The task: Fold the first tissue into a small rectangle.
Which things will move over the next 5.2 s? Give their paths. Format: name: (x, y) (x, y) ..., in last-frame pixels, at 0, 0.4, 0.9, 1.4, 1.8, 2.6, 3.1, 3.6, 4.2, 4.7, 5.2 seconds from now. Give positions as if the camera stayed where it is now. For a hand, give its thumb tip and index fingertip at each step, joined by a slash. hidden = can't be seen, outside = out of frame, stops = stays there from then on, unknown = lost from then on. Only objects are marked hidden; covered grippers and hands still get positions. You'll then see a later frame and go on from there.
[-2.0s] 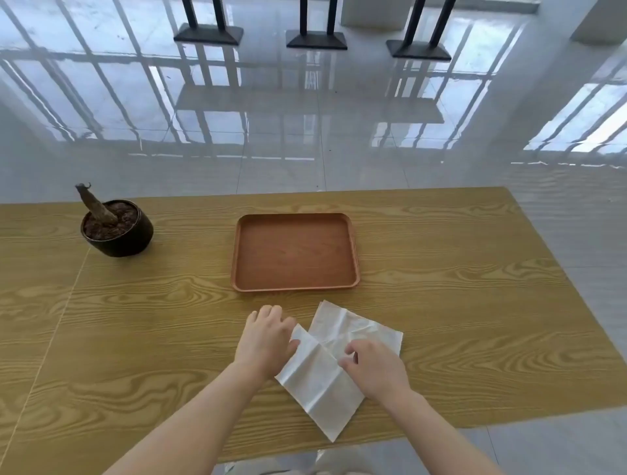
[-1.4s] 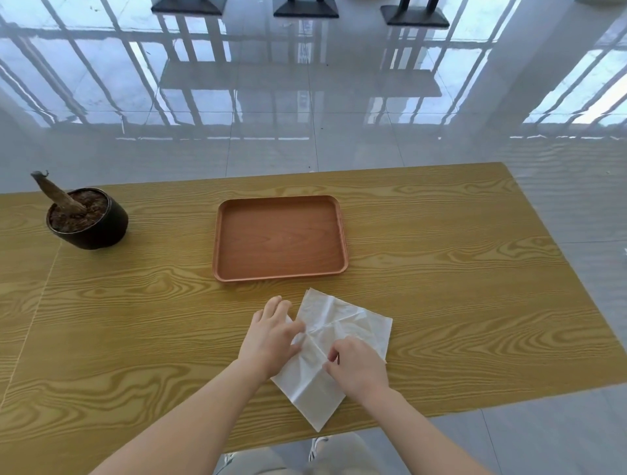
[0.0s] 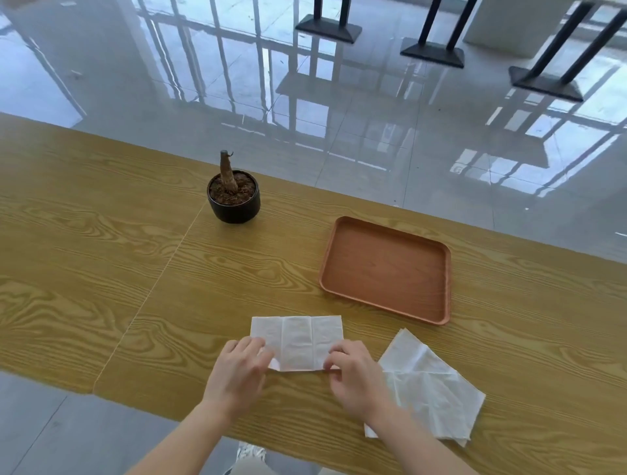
white paper tissue: (297, 343) (296, 342) (297, 342) (283, 343) (293, 333) (302, 347) (301, 348) (302, 347) (303, 343) (303, 358) (303, 361)
left hand: (246, 379)/(261, 368) (290, 391)/(301, 358) (299, 390)/(303, 360) (265, 394)/(268, 364) (268, 382)/(267, 353) (277, 387)/(277, 361) (285, 329)/(276, 321) (284, 325)/(277, 313) (283, 320)/(283, 321) (282, 348)/(285, 346) (273, 375)/(280, 370)
right hand: (339, 373)/(326, 369) (343, 352)/(351, 341) (327, 356)/(339, 366) (310, 344)/(304, 335) (317, 374)/(311, 347) (319, 383)/(316, 349) (327, 319)/(329, 312) (318, 317)/(323, 315) (324, 324)/(325, 309) (322, 344)/(319, 342) (329, 362)/(319, 359)

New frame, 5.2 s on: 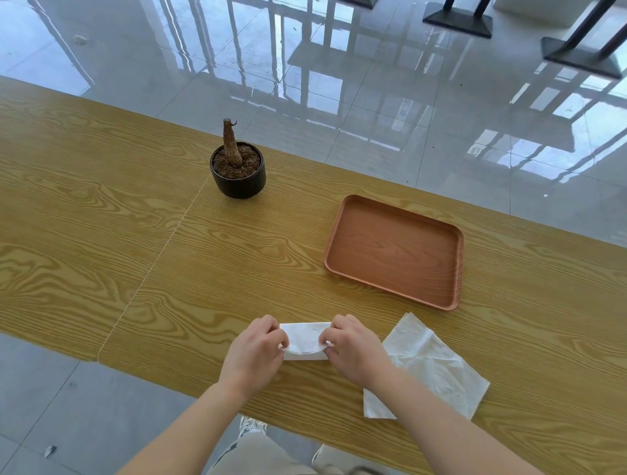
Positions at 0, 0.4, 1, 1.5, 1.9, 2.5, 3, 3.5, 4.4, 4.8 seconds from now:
white paper tissue: (305, 340) (309, 340) (309, 342) (306, 343) (307, 343) (310, 326) (306, 322) (294, 298) (283, 283) (282, 276)
left hand: (274, 352)/(282, 348) (303, 361)/(299, 328) (309, 391)/(301, 341) (294, 361)/(284, 368) (292, 352)/(286, 351) (309, 340)/(298, 346) (294, 342)/(294, 342) (283, 316)/(281, 323) (264, 291)/(256, 289) (295, 302)/(294, 290)
right hand: (331, 343)/(321, 339) (316, 354)/(317, 318) (313, 380)/(316, 337) (324, 331)/(325, 323) (330, 332)/(327, 335) (329, 339)/(329, 337) (321, 332)/(324, 343) (306, 310)/(308, 316) (294, 297)/(297, 296) (327, 319)/(329, 321)

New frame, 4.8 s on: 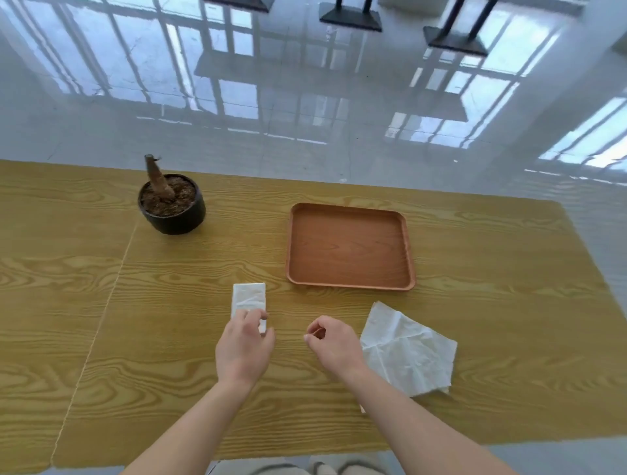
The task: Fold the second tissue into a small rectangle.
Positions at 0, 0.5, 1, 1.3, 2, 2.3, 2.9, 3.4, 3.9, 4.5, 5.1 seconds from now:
white paper tissue: (403, 367) (403, 367) (409, 373) (410, 376) (369, 341) (322, 348) (309, 368) (309, 372) (294, 373) (295, 375) (303, 369)
left hand: (270, 327)/(265, 314) (356, 357)/(347, 339) (374, 365)/(362, 344) (372, 356)/(365, 352) (321, 339)/(326, 339) (272, 371)/(277, 369) (311, 401)/(305, 369) (314, 401)/(304, 374) (292, 395)/(289, 375) (271, 412)/(276, 381) (305, 431)/(299, 396)
right hand: (305, 333)/(307, 334) (430, 367)/(427, 361) (429, 347)/(422, 328) (429, 346)/(423, 341) (395, 327)/(390, 327) (356, 337)/(347, 337) (353, 370)/(351, 357) (345, 373)/(348, 359) (319, 376)/(312, 363) (332, 393)/(319, 383) (343, 409)/(329, 385)

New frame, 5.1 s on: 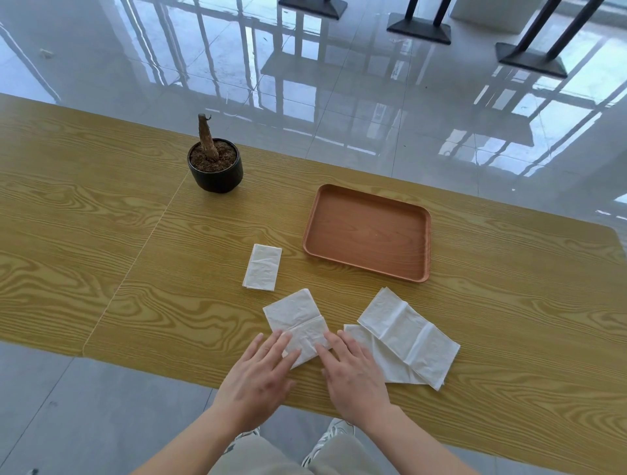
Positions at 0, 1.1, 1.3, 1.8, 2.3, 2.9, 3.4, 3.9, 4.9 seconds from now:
white paper tissue: (299, 325) (302, 331) (301, 331) (300, 331) (302, 332) (304, 343) stops
left hand: (290, 382)/(291, 353) (287, 332)/(282, 314) (291, 318)/(279, 289) (293, 320)/(277, 291) (284, 309)/(284, 306) (282, 336)/(283, 332) (280, 367)/(284, 367) (284, 361)/(290, 356) (305, 401)/(291, 348)
right hand: (330, 374)/(321, 350) (325, 320)/(329, 311) (321, 311)/(328, 298) (321, 304)/(322, 304) (321, 309)/(321, 296) (321, 322)/(317, 324) (330, 342)/(324, 345) (337, 348)/(326, 347) (313, 401)/(323, 346)

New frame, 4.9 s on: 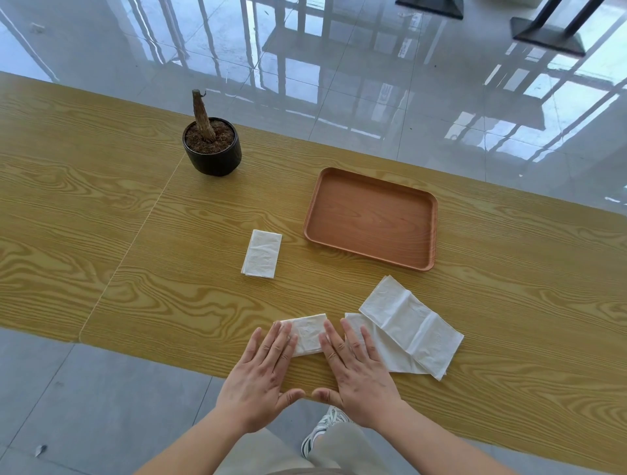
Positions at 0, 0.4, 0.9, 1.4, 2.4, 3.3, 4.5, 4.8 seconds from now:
white paper tissue: (306, 335) (303, 335) (302, 336) (299, 336) (310, 310) (294, 303) (261, 252) (262, 252)
left hand: (304, 389)/(291, 335) (300, 378)/(285, 328) (301, 378)/(286, 329) (281, 345)/(261, 312) (313, 337)/(308, 346) (279, 318)/(286, 319) (245, 262)/(245, 254) (245, 264)/(245, 255)
right hand: (312, 389)/(324, 334) (305, 375)/(318, 319) (305, 378)/(314, 324) (317, 332)/(318, 309) (319, 325)/(321, 325) (305, 312)/(307, 319) (270, 264)/(271, 271) (271, 262)/(273, 269)

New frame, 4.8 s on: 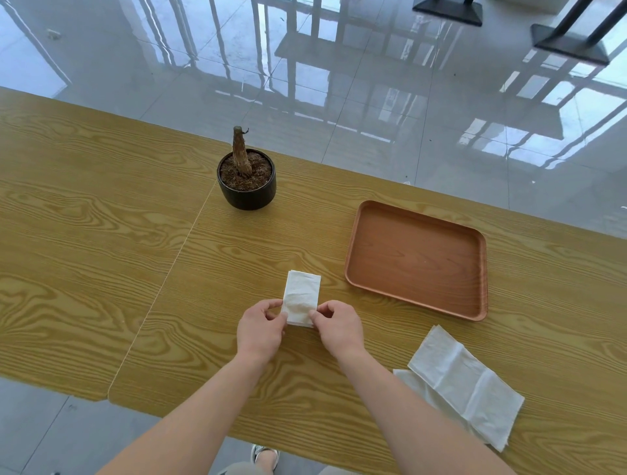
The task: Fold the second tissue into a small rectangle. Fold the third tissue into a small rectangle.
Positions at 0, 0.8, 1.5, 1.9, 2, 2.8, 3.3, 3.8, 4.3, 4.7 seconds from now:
white paper tissue: (427, 393) (427, 393) (427, 393) (427, 393) (427, 393) (427, 393) (419, 389) (385, 382) (382, 384) (383, 396)
white paper tissue: (465, 385) (465, 385) (465, 385) (465, 385) (465, 385) (465, 385) (493, 376) (522, 380) (520, 388) (520, 388)
left hand: (284, 313)/(284, 302) (284, 311)/(283, 307) (281, 311)/(279, 309) (284, 321)/(283, 311) (298, 327)/(297, 315) (415, 400)/(412, 380) (407, 437)/(408, 404) (350, 407)/(369, 386) (370, 439)/(382, 419) (365, 430)/(375, 425)
right hand: (311, 310)/(313, 317) (312, 311)/(317, 313) (313, 312)/(315, 316) (338, 321)/(338, 326) (348, 327)/(348, 332) (485, 436)/(490, 423) (515, 425)/(512, 398) (492, 421)/(498, 389) (433, 396)/(435, 383) (434, 442)/(433, 412)

